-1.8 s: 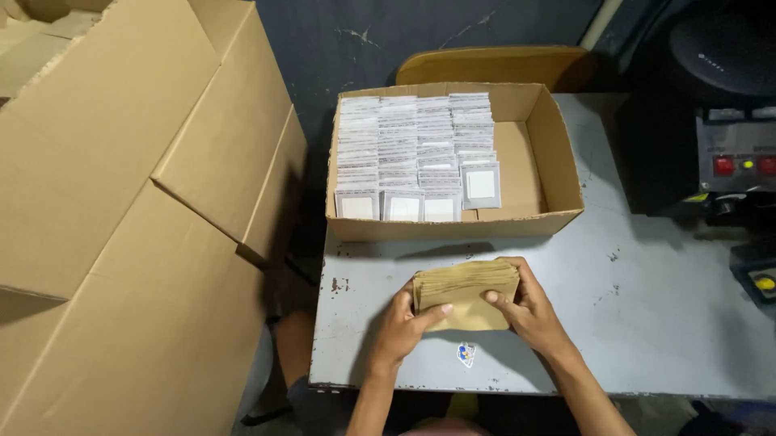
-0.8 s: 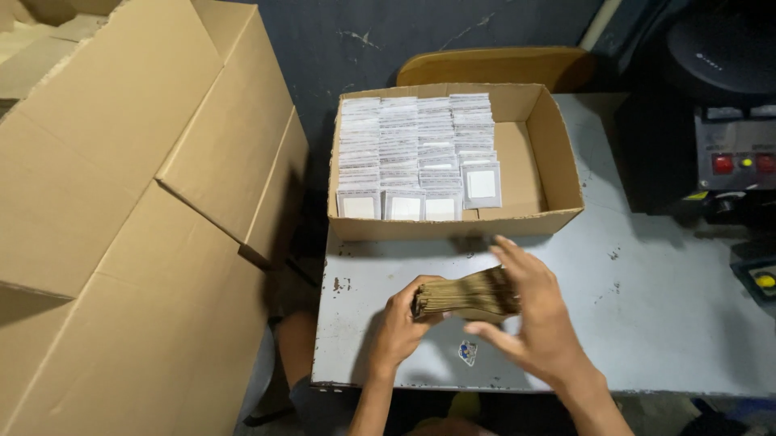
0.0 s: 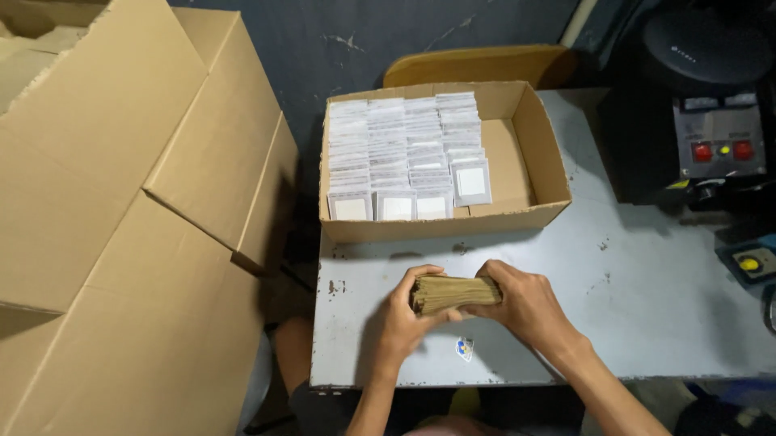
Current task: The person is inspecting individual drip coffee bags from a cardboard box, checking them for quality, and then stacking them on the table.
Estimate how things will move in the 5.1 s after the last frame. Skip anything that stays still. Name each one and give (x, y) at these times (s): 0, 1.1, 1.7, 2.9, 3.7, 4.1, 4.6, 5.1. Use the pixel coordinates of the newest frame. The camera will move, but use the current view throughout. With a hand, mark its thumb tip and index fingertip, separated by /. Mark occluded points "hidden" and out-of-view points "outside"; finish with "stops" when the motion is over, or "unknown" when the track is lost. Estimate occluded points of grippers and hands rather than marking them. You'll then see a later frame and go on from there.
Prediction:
stack of brown paper envelopes: (457, 294) (465, 298) (463, 311) (471, 316) (578, 292) (617, 203) (580, 183) (580, 183)
left hand: (462, 316)/(441, 274) (461, 303)/(449, 276) (448, 288)/(451, 288) (468, 322)/(450, 323) (358, 268)/(344, 253) (356, 212)/(324, 221) (348, 198)/(314, 212) (356, 201)/(319, 220)
right hand: (465, 311)/(488, 290) (467, 316)/(492, 295) (468, 315)/(474, 309) (509, 299)/(491, 312) (595, 293)/(583, 300) (625, 189)/(617, 212) (578, 170)/(582, 191) (582, 171)/(605, 175)

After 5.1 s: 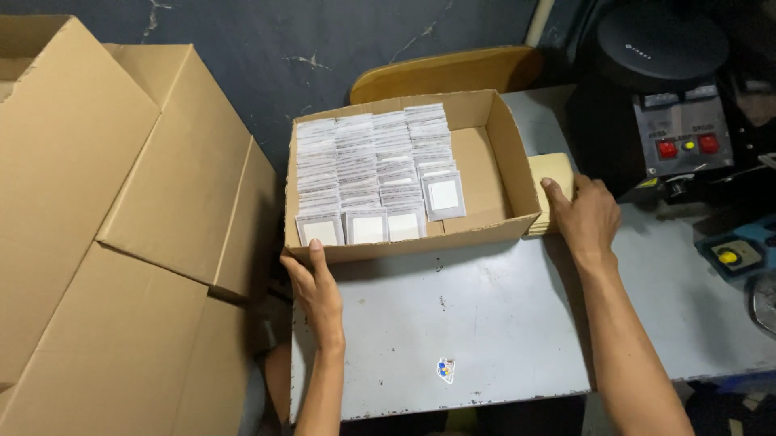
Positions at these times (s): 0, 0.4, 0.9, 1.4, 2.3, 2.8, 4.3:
left hand: (311, 237)/(282, 255) (312, 236)/(283, 245) (306, 247)/(286, 246) (260, 268)/(289, 236) (282, 231)/(291, 214) (277, 230)/(299, 210) (244, 234)/(281, 207)
right hand: (547, 181)/(573, 182) (557, 182)/(566, 170) (554, 187)/(564, 173) (573, 198)/(564, 178) (507, 234)/(521, 218) (511, 234)/(518, 221) (366, 235)/(361, 221)

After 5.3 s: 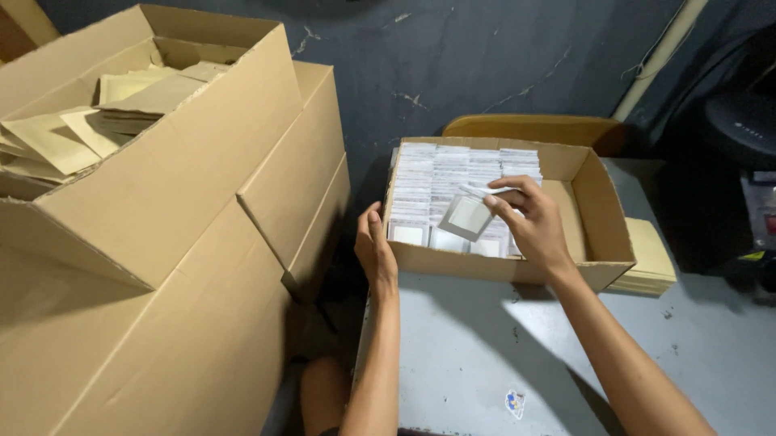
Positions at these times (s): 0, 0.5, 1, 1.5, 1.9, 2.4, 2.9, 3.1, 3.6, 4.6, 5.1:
white drip coffee sachet: (467, 214) (490, 303) (492, 289) (501, 302) (502, 303) (511, 286) (517, 269) (513, 268) (504, 273) (504, 320) (506, 323)
left hand: (369, 213)/(376, 204) (469, 269)/(467, 261) (488, 277)/(481, 272) (501, 283)/(498, 284) (496, 283)/(494, 288) (515, 304)/(501, 289) (504, 288)/(494, 286) (504, 284)/(491, 281) (499, 280)/(493, 286) (489, 298)/(480, 279) (489, 301)/(477, 284)
right hand: (489, 201)/(492, 182) (505, 284)/(509, 263) (502, 291)/(505, 300) (507, 285)/(510, 295) (511, 283)/(506, 290) (526, 283)/(525, 283) (509, 286)/(511, 261) (506, 295)/(508, 273) (511, 286)/(504, 276) (506, 295)/(500, 283) (507, 297)/(504, 281)

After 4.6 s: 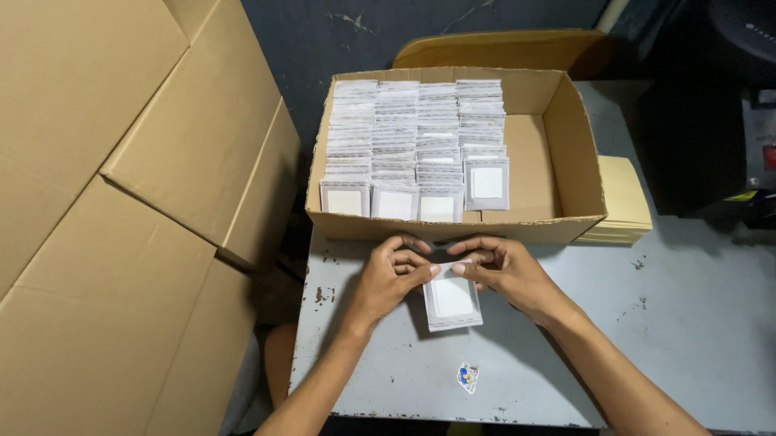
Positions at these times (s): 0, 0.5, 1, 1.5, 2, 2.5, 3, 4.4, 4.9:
white drip coffee sachet: (452, 297) (455, 299) (443, 296) (444, 296) (442, 288) (437, 286) (439, 271) (440, 287) (441, 289)
left hand: (435, 272)/(428, 247) (435, 275)/(425, 253) (437, 290)/(425, 254) (434, 297)/(428, 257) (431, 296)/(424, 252) (429, 290)/(424, 248) (440, 307)/(435, 275) (433, 304)/(433, 283) (431, 297)/(435, 284)
right hand: (451, 271)/(448, 253) (454, 271)/(453, 250) (450, 271)/(450, 250) (448, 276)/(448, 243) (457, 269)/(457, 273) (451, 291)/(454, 291) (448, 290)/(448, 282) (446, 291)/(442, 279) (448, 290)/(454, 287)

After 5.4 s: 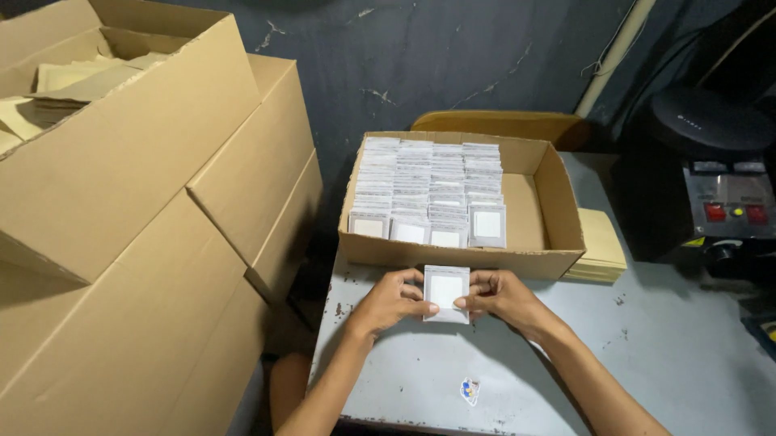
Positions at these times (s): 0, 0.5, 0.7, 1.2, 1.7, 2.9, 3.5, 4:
white drip coffee sachet: (446, 293) (434, 300) (419, 300) (363, 289) (364, 288) (361, 284) stops
left hand: (437, 313)/(431, 287) (423, 314)/(416, 300) (406, 310)/(400, 301) (353, 296)/(344, 285) (374, 312)/(374, 292) (358, 309)/(357, 286) (355, 304)/(350, 278) (346, 274)/(340, 247)
right hand: (455, 306)/(453, 291) (449, 303)/(448, 290) (441, 302)/(441, 287) (447, 294)/(443, 286) (448, 292)/(443, 281) (466, 262)/(470, 245) (464, 250)/(473, 241) (464, 252)/(471, 241)

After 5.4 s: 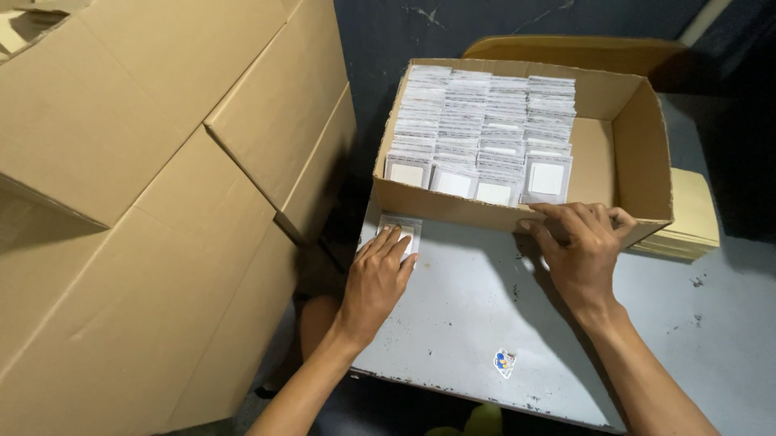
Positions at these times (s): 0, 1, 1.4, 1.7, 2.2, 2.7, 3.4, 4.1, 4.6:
white drip coffee sachet: (407, 173) (407, 173) (414, 173) (479, 164) (523, 223) (513, 251) (508, 260) (524, 237) (512, 230)
left hand: (414, 257)/(408, 237) (406, 173)/(411, 156) (413, 169)/(416, 160) (466, 169)/(471, 158) (531, 229)/(538, 204) (512, 252)/(507, 219) (500, 232)/(504, 238) (529, 281)/(506, 252) (506, 236)/(494, 242)
right hand: (525, 219)/(536, 206) (535, 229)/(536, 207) (538, 229)/(539, 205) (541, 227)/(558, 197) (531, 242)/(551, 204) (529, 248)/(532, 240) (521, 228)/(515, 230) (525, 226)/(530, 224) (508, 235)/(509, 227)

